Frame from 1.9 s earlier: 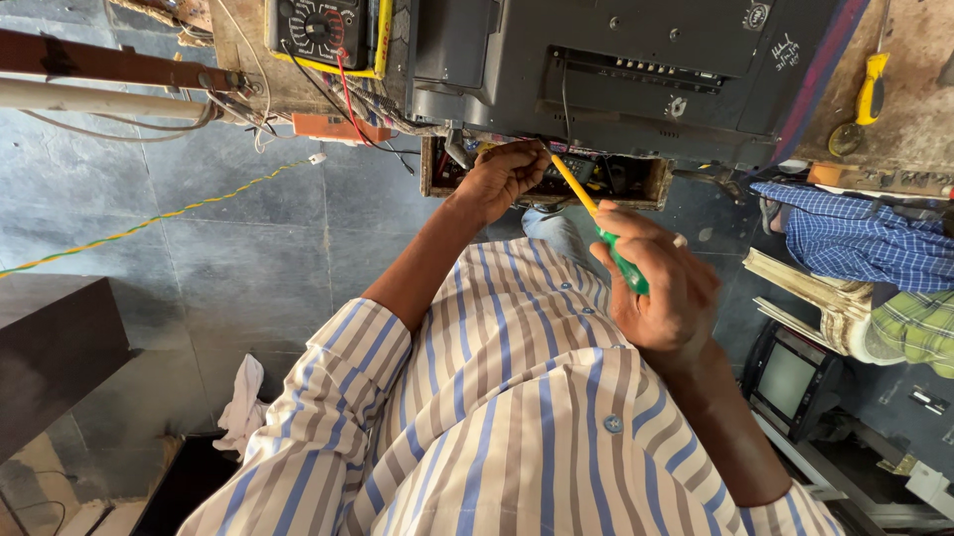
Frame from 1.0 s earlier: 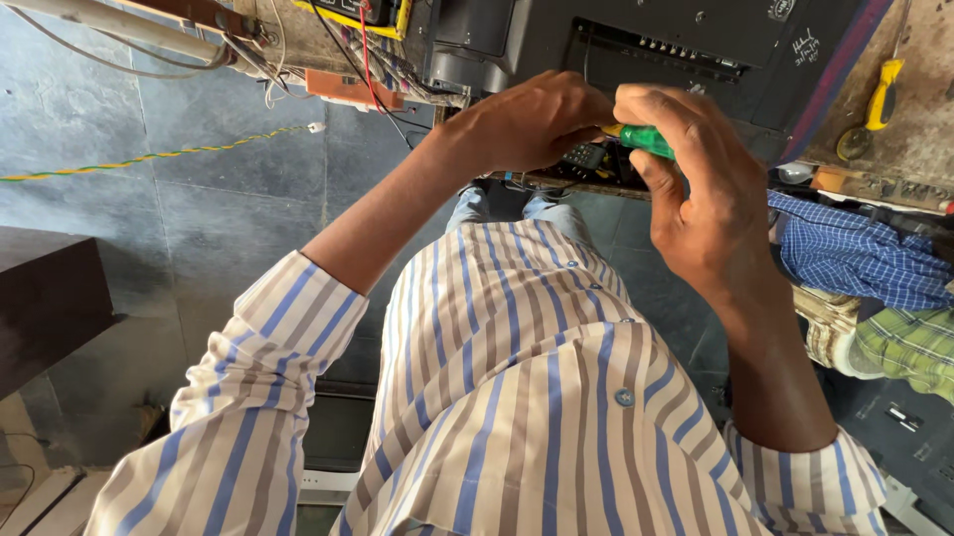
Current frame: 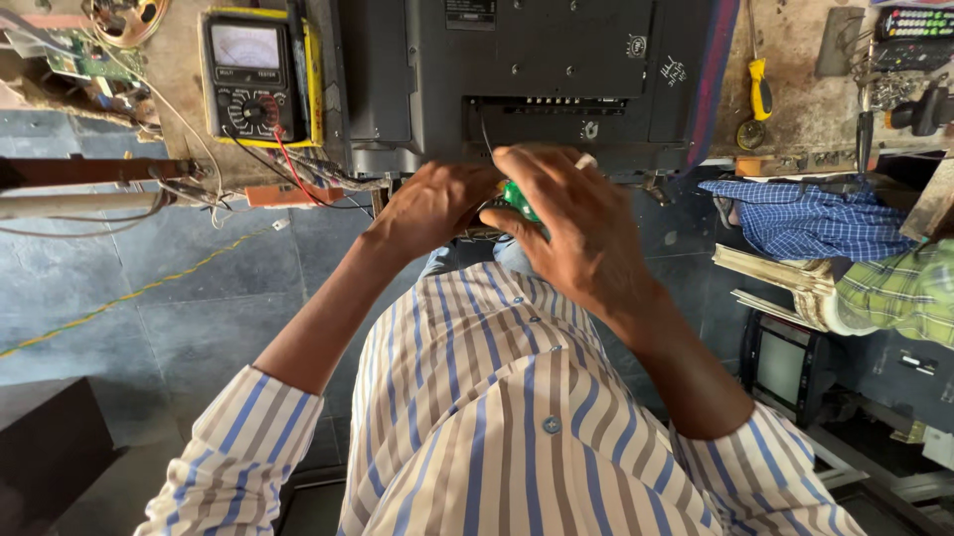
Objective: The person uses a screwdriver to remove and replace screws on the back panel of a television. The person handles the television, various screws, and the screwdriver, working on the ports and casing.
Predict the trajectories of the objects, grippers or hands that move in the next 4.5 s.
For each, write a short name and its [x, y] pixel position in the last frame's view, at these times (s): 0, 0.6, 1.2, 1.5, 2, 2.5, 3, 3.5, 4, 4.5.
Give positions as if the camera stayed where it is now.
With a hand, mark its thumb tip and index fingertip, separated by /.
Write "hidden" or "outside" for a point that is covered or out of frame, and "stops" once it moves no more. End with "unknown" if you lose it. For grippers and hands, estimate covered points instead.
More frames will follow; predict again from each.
green-handled screwdriver with yellow shaft: [514, 195] [490, 191] [499, 196] [505, 216] [504, 209] [507, 218] [789, 263] outside outside outside
left hand: [479, 206]/[498, 176] [491, 190]/[494, 162] [475, 196]/[485, 165] [472, 197]/[485, 170] [479, 207]/[488, 174] [480, 210]/[491, 174] [690, 196]/[718, 168] [799, 73]/[809, 54] [754, 95]/[748, 79] [739, 99]/[740, 88]
right hand: [497, 222]/[512, 162] [473, 197]/[494, 165] [481, 205]/[512, 177] [504, 231]/[499, 186] [498, 249]/[487, 202] [506, 272]/[486, 225] [732, 226]/[756, 193] [929, 195]/[941, 184] [919, 187]/[932, 175] [909, 186]/[927, 172]

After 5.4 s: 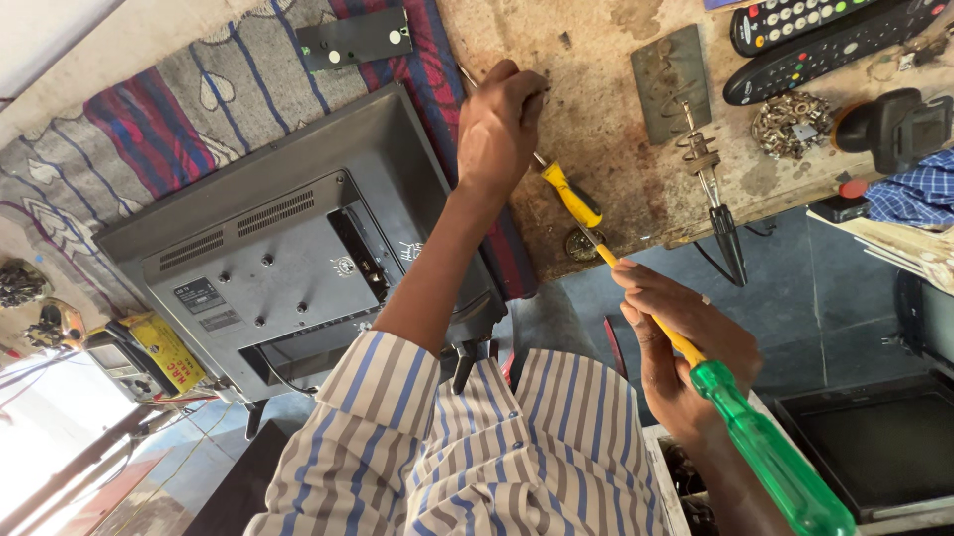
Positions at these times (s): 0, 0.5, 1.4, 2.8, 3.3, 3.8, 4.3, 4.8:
green-handled screwdriver with yellow shaft: [692, 354] [694, 350] [690, 441] outside [537, 408] [529, 375] [503, 357] [494, 356]
small metal screw: hidden hidden hidden [467, 355] [430, 330] [436, 317] [421, 325] [414, 326]
left hand: [537, 95]/[540, 86] [502, 76]/[508, 69] [452, 279]/[452, 278] [451, 352]/[468, 357] [464, 361]/[482, 354] [453, 366]/[467, 356] [445, 366]/[457, 356] [430, 363]/[444, 354]
right hand: [628, 304]/[630, 289] [631, 298]/[631, 284] [612, 377]/[614, 365] [535, 508]/[554, 492] [494, 373]/[493, 364] [490, 349]/[490, 342] [452, 330]/[465, 330] [447, 335]/[456, 332]

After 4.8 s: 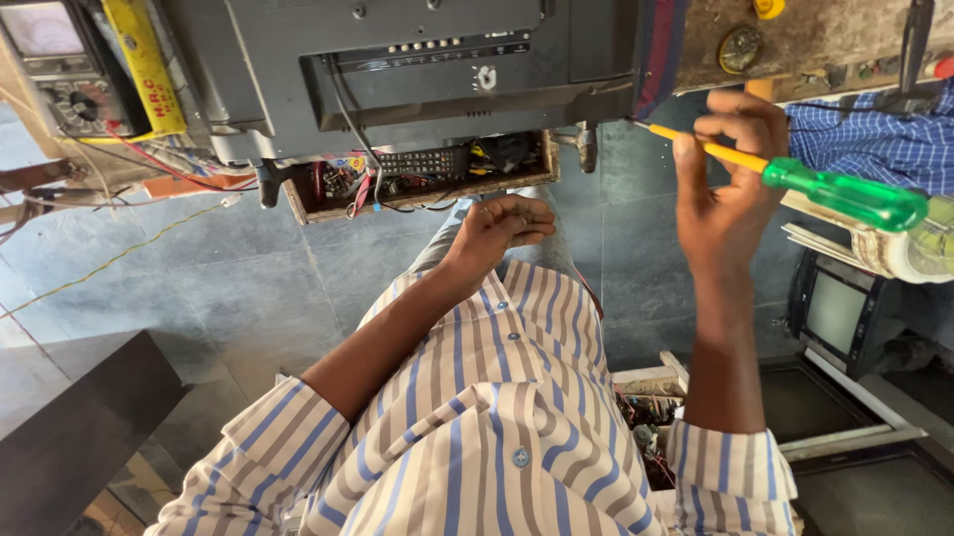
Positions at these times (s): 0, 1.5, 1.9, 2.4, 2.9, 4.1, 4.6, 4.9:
green-handled screwdriver with yellow shaft: [757, 165] [730, 166] [738, 156] [749, 161] [764, 148] [490, 22] outside outside
small metal screw: hidden hidden hidden hidden hidden [338, 61] outside outside
left hand: [527, 217]/[545, 211] [483, 165]/[549, 164] [513, 195]/[539, 177] [499, 167]/[521, 163] [484, 169]/[512, 147] [317, 61]/[335, 66] outside [290, 30]/outside
right hand: [681, 136]/[703, 132] [660, 134]/[667, 126] [662, 129]/[666, 121] [682, 133]/[692, 125] [686, 120]/[694, 117] [407, 29]/[442, 13] outside outside

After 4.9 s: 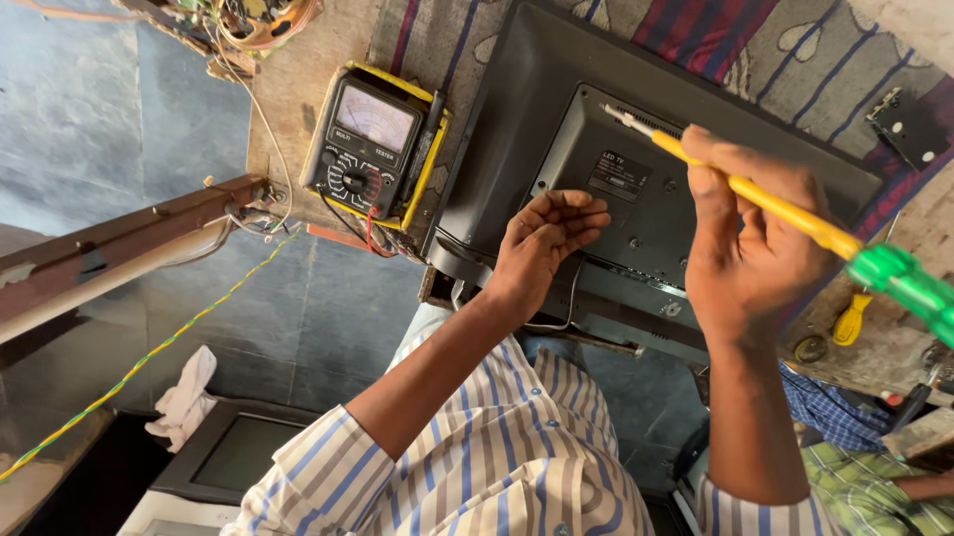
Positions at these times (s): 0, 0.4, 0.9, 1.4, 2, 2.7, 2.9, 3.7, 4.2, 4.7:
green-handled screwdriver with yellow shaft: [820, 231] [766, 150] [740, 127] [749, 122] [741, 138] [731, 104] [744, 101] [705, 103] [750, 118] [916, 462]
small metal screw: [607, 109] [576, 81] [558, 79] [556, 75] [558, 78] [549, 77] [566, 87] [565, 87] [595, 93] hidden
left hand: [563, 226]/[587, 200] [558, 219]/[586, 204] [559, 210]/[583, 197] [557, 215]/[583, 189] [553, 214]/[581, 193] [556, 217]/[584, 196] [551, 224]/[584, 200] [562, 219]/[584, 197] [562, 223]/[583, 211] [613, 265]/[623, 268]
right hand: [705, 164]/[727, 157] [657, 110]/[674, 100] [609, 86]/[649, 79] [611, 97]/[645, 65] [600, 95]/[612, 72] [609, 94]/[620, 55] [611, 89]/[647, 72] [618, 96]/[608, 82] [645, 86]/[656, 68] [798, 370]/[809, 369]

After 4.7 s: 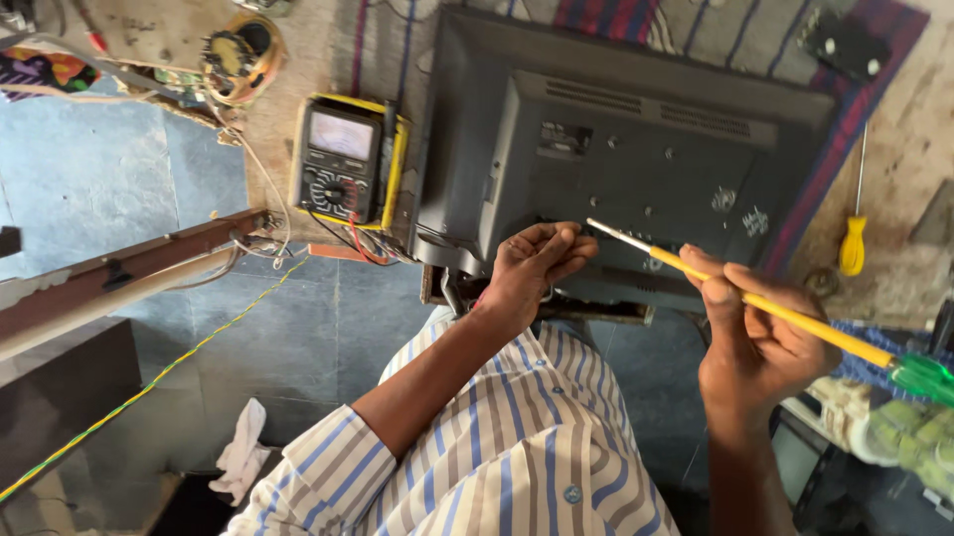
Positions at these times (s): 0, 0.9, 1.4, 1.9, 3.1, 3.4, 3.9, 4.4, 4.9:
green-handled screwdriver with yellow shaft: [835, 337] [876, 409] [868, 401] [829, 376] [794, 337] [806, 338] [823, 292] [825, 293] [802, 290]
small metal screw: hidden [649, 267] [651, 257] [677, 247] hidden hidden hidden hidden hidden
left hand: [563, 231]/[575, 234] [639, 252]/[649, 267] [642, 244]/[653, 264] [618, 218]/[661, 245] [694, 284]/[708, 265] [704, 278]/[715, 266] [716, 270]/[714, 253] [715, 258]/[721, 250] [699, 254]/[707, 247]
right hand: [716, 277]/[728, 275] [780, 341]/[794, 339] [771, 332]/[790, 326] [742, 306]/[758, 300] [697, 274]/[744, 305] [759, 310]/[783, 276] [790, 328]/[860, 288] [857, 340]/[941, 325] [837, 336]/outside

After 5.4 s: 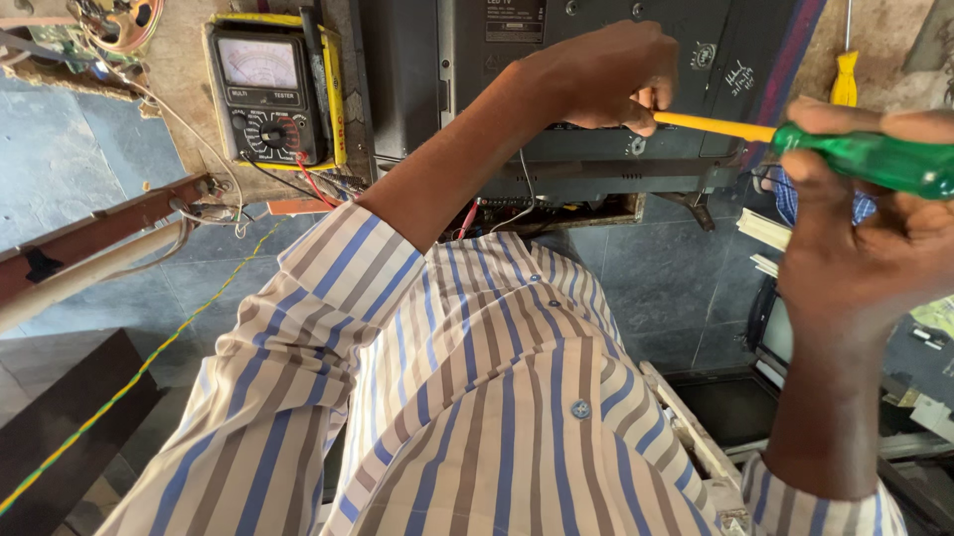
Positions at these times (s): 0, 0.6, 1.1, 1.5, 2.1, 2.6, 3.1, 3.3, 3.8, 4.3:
green-handled screwdriver with yellow shaft: [769, 136] [779, 142] [778, 129] [807, 134] [826, 145] outside outside outside outside outside
left hand: [647, 130]/[649, 115] [643, 125]/[655, 115] [638, 116]/[649, 107] [597, 85]/[633, 72] [577, 141]/[625, 87] [599, 161]/[615, 97] [654, 189]/[672, 150] [708, 198]/[728, 164] [788, 167]/[803, 132] [818, 107]/[817, 85]
right hand: [791, 166]/[863, 140] [795, 162]/[953, 116] [798, 172]/[937, 150] [835, 170]/outside [843, 156]/[944, 161] outside outside outside outside outside

